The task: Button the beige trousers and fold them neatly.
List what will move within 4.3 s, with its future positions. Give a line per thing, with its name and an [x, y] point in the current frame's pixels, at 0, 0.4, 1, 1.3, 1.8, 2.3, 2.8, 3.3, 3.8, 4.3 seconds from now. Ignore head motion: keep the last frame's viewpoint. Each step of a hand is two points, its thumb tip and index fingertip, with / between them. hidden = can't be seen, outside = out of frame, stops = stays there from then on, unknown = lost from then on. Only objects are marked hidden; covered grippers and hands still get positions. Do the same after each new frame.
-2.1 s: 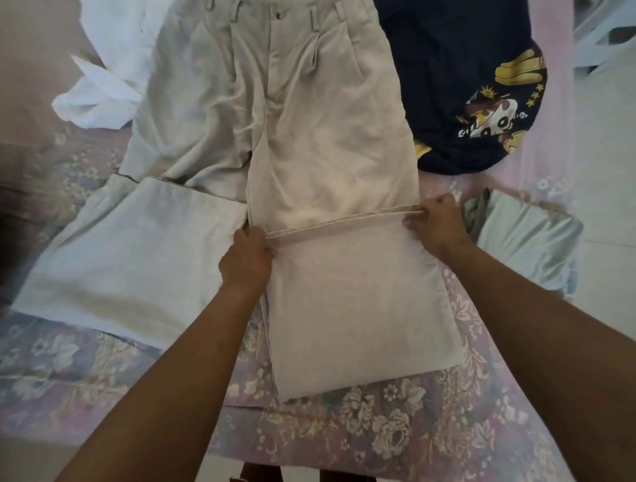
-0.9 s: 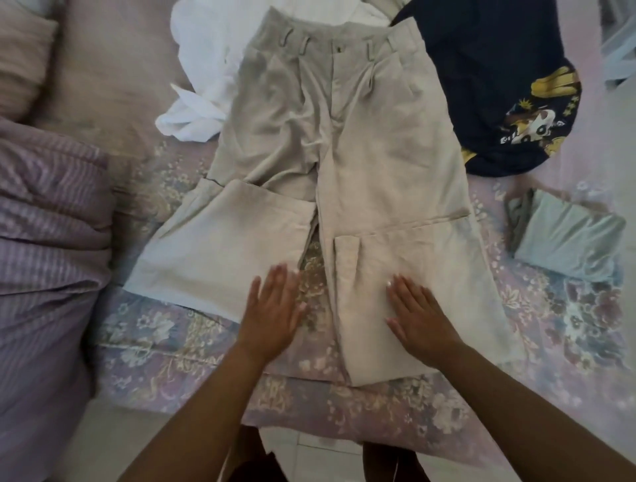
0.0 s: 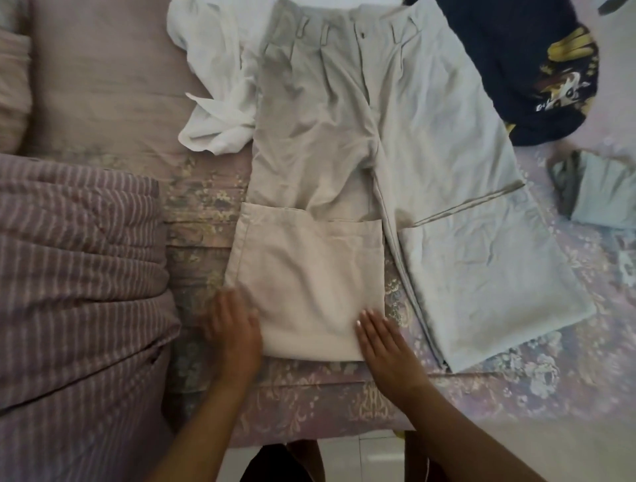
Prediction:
beige trousers: [373, 179] [376, 182] [453, 169] [461, 174] [472, 185] [472, 193] [463, 195] [463, 193] [425, 224] [429, 224]
left hand: [251, 317]/[236, 301] [230, 332]/[217, 324] [453, 299]/[458, 287] [561, 282]/[545, 264] [460, 306]/[432, 302] [456, 335]/[449, 349] [448, 352]/[426, 359] [446, 360]/[449, 357] [376, 403]/[357, 394] [433, 291]/[421, 262]
right hand: [372, 361]/[365, 327] [347, 373]/[353, 327] [440, 264]/[446, 300] [533, 254]/[550, 280] [567, 277]/[570, 286] [573, 277]/[565, 285] [558, 296]/[589, 302] [570, 297]/[563, 296] [523, 364]/[533, 365] [460, 278]/[462, 256]

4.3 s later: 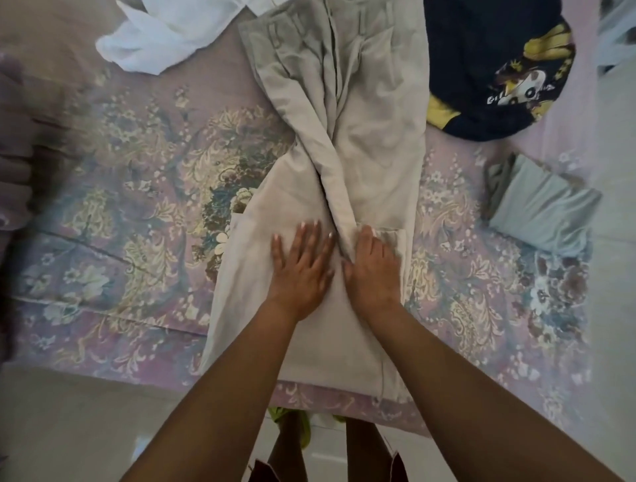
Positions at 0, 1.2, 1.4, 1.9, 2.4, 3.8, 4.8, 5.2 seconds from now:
beige trousers: [333, 194] [351, 176] [345, 163] [360, 143] [359, 133] [335, 139] [366, 100] [359, 138]
left hand: [323, 267]/[320, 235] [337, 191]/[328, 167] [335, 194]/[326, 166] [336, 188]/[328, 158] [340, 165]/[333, 154] outside outside [372, 41]/[361, 24]
right hand: [349, 258]/[360, 237] [302, 91]/[295, 70] [303, 64]/[295, 61] outside/[403, 18] [395, 5]/[405, 26] [415, 16]/outside outside [451, 7]/[460, 9]

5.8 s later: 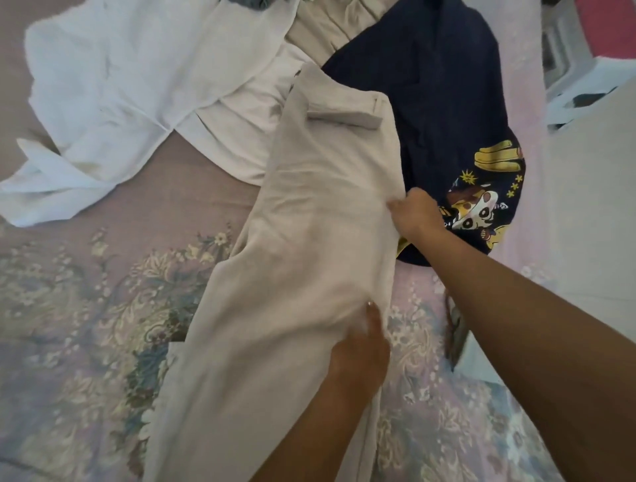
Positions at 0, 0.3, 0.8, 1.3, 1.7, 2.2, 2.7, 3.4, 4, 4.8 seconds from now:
beige trousers: [303, 283] [306, 279] [297, 294] [293, 307] [295, 301] [292, 304] [290, 302] [274, 332] [271, 344] [280, 332]
left hand: [382, 334]/[351, 294] [235, 282]/[219, 271] [188, 387]/[161, 378] [237, 425]/[226, 436] [193, 382]/[196, 387] outside outside outside outside [200, 457]/[191, 416]
right hand: [390, 192]/[397, 199] [382, 151]/[379, 159] [267, 225]/[239, 211] [258, 255]/[252, 257] [237, 248]/[245, 237] [242, 246]/[249, 245] [250, 243]/[253, 229] outside outside [208, 310]/[219, 296]

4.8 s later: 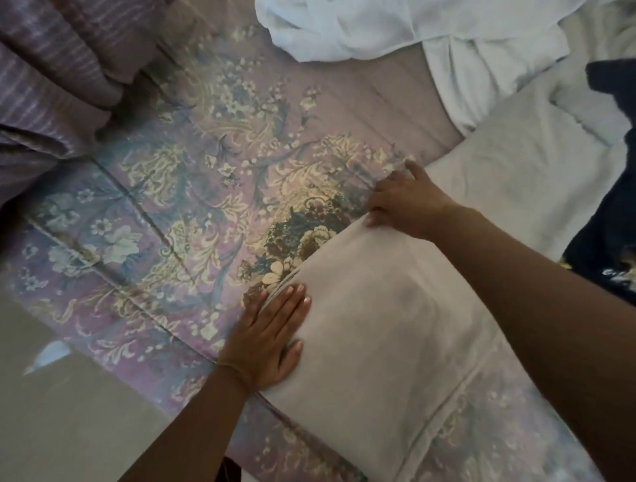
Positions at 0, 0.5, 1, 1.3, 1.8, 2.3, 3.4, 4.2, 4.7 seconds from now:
beige trousers: [432, 268] [443, 260] [450, 273] [434, 273] [437, 285] [412, 331] [409, 336] [408, 339] [400, 342]
left hand: [302, 327]/[305, 291] [306, 329]/[315, 288] [308, 362]/[326, 317] [281, 413]/[328, 375] [261, 371]/[287, 368] [216, 367]/[258, 372] [227, 432]/[219, 397] [213, 436]/[211, 430] [215, 408]/[205, 396]
right hand: [367, 214]/[372, 209] [366, 275]/[386, 246] [431, 395]/[441, 370] [345, 467]/[373, 417] [385, 459]/[389, 431] outside/[363, 457] outside outside outside

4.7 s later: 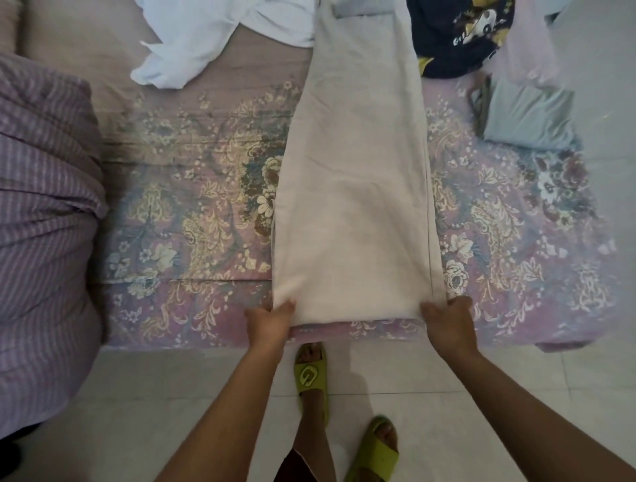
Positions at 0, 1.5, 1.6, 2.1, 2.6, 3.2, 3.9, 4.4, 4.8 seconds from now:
left hand: [291, 299]/[283, 304] [279, 238]/[274, 239] [279, 219]/[274, 222] [274, 195]/[281, 199] [282, 199]/[283, 192] [288, 172]/[280, 187] [286, 270]/[280, 280] [280, 292]/[279, 292] [284, 310]/[281, 314]
right hand: [425, 304]/[442, 305] [433, 237]/[425, 242] [428, 217]/[420, 223] [413, 208]/[403, 211] [398, 202]/[394, 193] [429, 165]/[427, 162] [435, 238]/[433, 258] [442, 277]/[441, 282] [434, 293]/[443, 291]

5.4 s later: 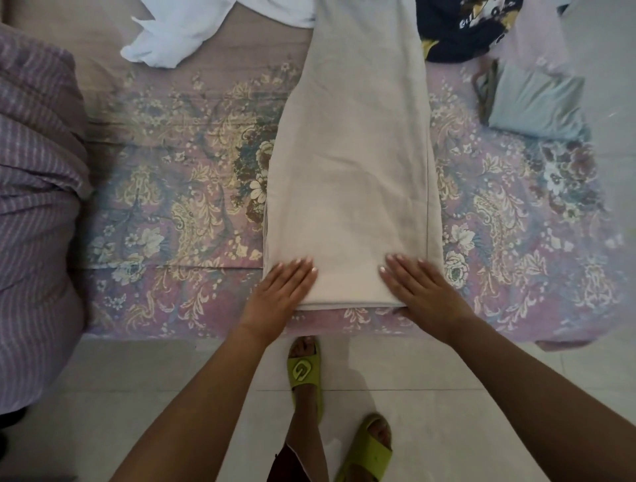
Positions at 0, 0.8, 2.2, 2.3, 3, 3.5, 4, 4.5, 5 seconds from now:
beige trousers: [356, 159] [366, 180] [359, 154] [358, 159] [360, 144] [358, 150] [352, 132] [357, 136] [356, 140]
left hand: [285, 301]/[306, 269] [276, 315]/[286, 307] [327, 267]/[330, 223] [313, 267]/[324, 227] [264, 95]/[272, 115] [291, 149]/[282, 156] [275, 109]/[279, 129] [276, 85]/[264, 100] [349, 150]/[345, 127]
right hand: [405, 315]/[393, 271] [462, 300]/[451, 297] [386, 272]/[384, 228] [404, 269]/[396, 226] [449, 127]/[447, 124] [415, 138]/[423, 148] [427, 106]/[425, 124] [423, 76]/[423, 96] [365, 147]/[366, 120]

